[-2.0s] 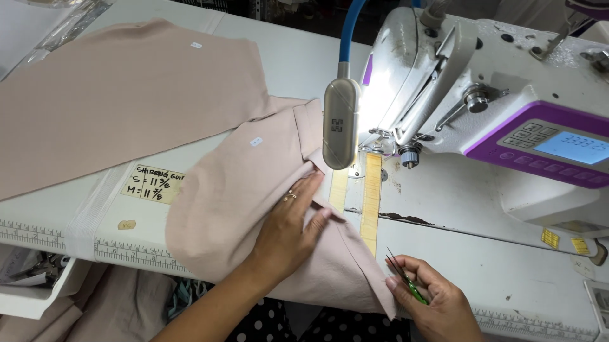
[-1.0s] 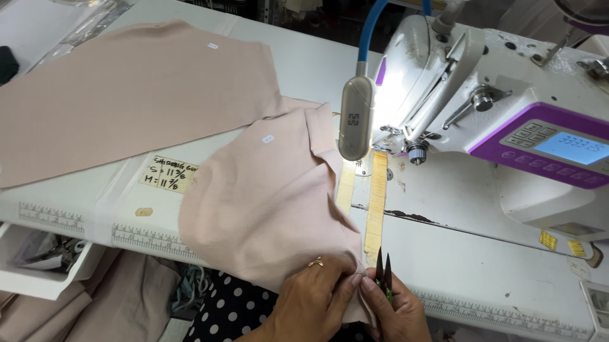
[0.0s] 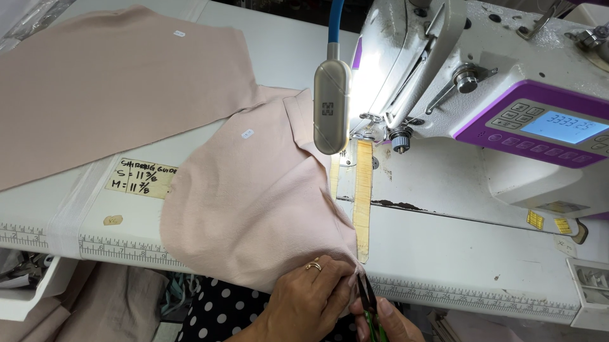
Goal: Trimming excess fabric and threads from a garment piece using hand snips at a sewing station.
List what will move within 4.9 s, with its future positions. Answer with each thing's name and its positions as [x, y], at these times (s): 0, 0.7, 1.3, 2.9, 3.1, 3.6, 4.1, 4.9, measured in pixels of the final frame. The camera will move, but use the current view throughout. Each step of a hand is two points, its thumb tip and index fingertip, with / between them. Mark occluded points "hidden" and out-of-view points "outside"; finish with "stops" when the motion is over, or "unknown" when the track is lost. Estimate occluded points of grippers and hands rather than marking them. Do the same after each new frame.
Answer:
green-handled thread snips: [370, 310] [371, 308] [369, 306] [377, 288] [390, 280] [379, 312] stops
left hand: [352, 278]/[350, 276] [351, 280]/[350, 278] [353, 283]/[351, 281] [351, 281]/[345, 282] [355, 282]/[352, 282] [359, 284]/[357, 280] [362, 285]/[361, 282] [359, 288]/[357, 286]
right hand: [385, 304]/[353, 312] [387, 304]/[354, 313] [384, 301]/[354, 311] [365, 280]/[363, 282] [377, 276]/[375, 281] [394, 312]/[365, 319] [400, 313]/[367, 321] [388, 309]/[361, 313]

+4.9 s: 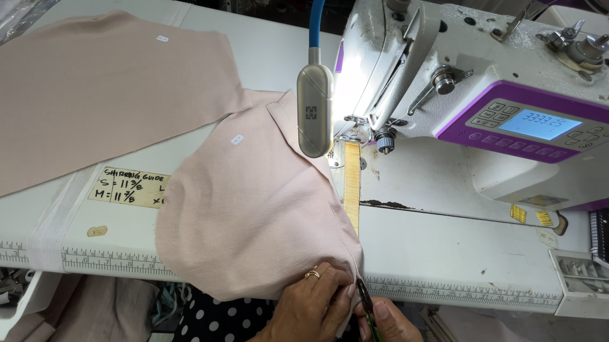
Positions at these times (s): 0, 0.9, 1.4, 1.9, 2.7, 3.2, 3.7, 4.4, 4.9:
green-handled thread snips: [367, 310] [391, 286] [376, 294] [369, 317] [369, 315] [370, 309] [399, 303] [398, 300] [368, 316]
pink garment piece with folded edge: [255, 202] [259, 205] [260, 205] [265, 207] stops
left hand: [349, 289]/[348, 287] [342, 300]/[337, 296] [347, 289]/[342, 288] [353, 285]/[351, 282] [353, 284]/[350, 286] [355, 285]/[351, 288] [353, 285]/[351, 288] [346, 290]/[341, 287] [346, 297]/[344, 289]
right hand: [379, 308]/[354, 314] [373, 283]/[369, 274] [360, 291]/[359, 294] [380, 318]/[360, 321] [378, 314]/[359, 317] [376, 312]/[361, 315] [379, 306]/[379, 286] [380, 294]/[376, 274] [381, 314]/[356, 329]

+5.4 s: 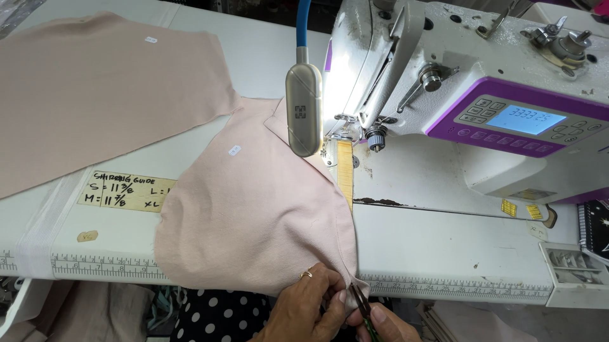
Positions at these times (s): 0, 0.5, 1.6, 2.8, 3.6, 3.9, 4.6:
green-handled thread snips: [364, 314] [365, 309] [389, 307] hidden [364, 311] [363, 308] [370, 289]
left hand: [342, 295]/[340, 288] [341, 299]/[338, 290] [342, 294]/[337, 288] [340, 283]/[338, 283] [343, 285]/[339, 285] [343, 287]/[339, 286] [337, 289]/[332, 287]
right hand: [376, 311]/[353, 326] [373, 309]/[354, 324] [378, 312]/[381, 294] unknown

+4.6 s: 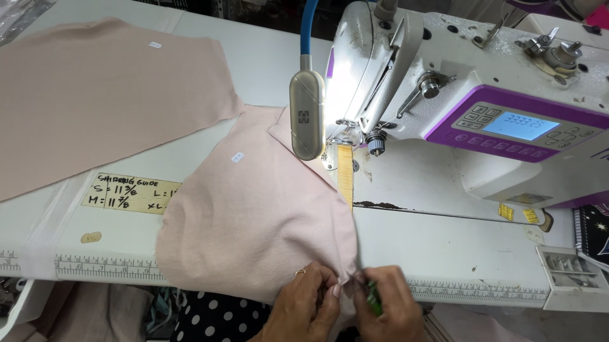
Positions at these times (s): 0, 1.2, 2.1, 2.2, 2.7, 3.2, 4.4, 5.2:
green-handled thread snips: [369, 290] [371, 315] [369, 312] [368, 313] [367, 308] [398, 304] [367, 310] [364, 306]
left hand: [337, 290]/[332, 288] [350, 293]/[348, 287] [349, 294]/[349, 288] [349, 295]/[348, 289] [350, 296]/[350, 287] [347, 297]/[348, 291] [348, 287]/[344, 288] [349, 292]/[345, 292]
right hand: [351, 286]/[354, 278] [385, 318]/[361, 326] [380, 314]/[357, 320] [379, 314]/[357, 322] [372, 313]/[358, 317] [379, 302]/[378, 286] [381, 314]/[355, 319] [369, 311]/[354, 319]

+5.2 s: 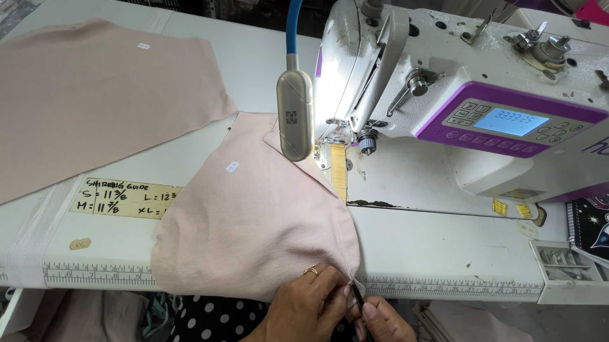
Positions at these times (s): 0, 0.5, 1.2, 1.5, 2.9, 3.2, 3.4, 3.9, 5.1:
green-handled thread snips: [362, 304] [359, 300] [386, 284] [367, 273] [360, 304] [367, 298] [384, 293] [357, 279] [352, 303]
left hand: [345, 291]/[341, 291] [345, 290]/[340, 291] [340, 286]/[338, 282] [332, 291]/[327, 295] [341, 288]/[338, 285] [340, 289]/[337, 286] [342, 289]/[335, 288] [330, 284]/[325, 280] [334, 283]/[331, 281]
right hand: [366, 309]/[352, 317] [364, 308]/[352, 314] [368, 290]/[368, 274] [356, 270]/[356, 264] [370, 307]/[349, 317] [372, 301]/[361, 312] [360, 289]/[361, 276] [340, 276]/[335, 276] [360, 297]/[340, 311]

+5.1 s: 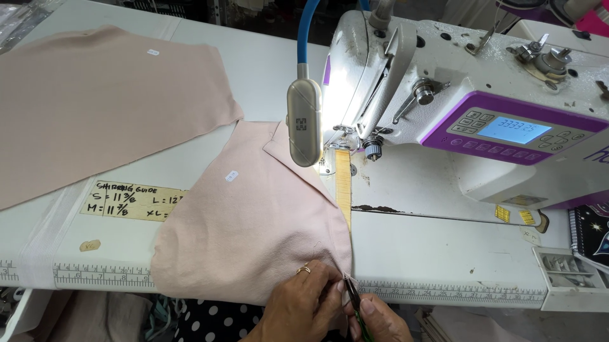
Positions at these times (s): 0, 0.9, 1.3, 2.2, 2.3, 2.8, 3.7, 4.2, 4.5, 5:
green-handled thread snips: [356, 306] [372, 281] [374, 307] [359, 303] [358, 300] [388, 296] [382, 277] [362, 306] [360, 302] [357, 294]
pink garment piece with folded edge: [258, 225] [258, 228] [262, 229] [262, 230] [262, 230] [261, 231] [264, 238] stops
right hand: [364, 300]/[344, 315] [356, 279]/[354, 279] [386, 310]/[359, 308] [364, 299]/[348, 313] [363, 300]/[349, 309] [361, 291]/[368, 269] [369, 275]/[365, 279] [377, 303]/[350, 309] [370, 299]/[348, 309] [361, 296]/[348, 306]

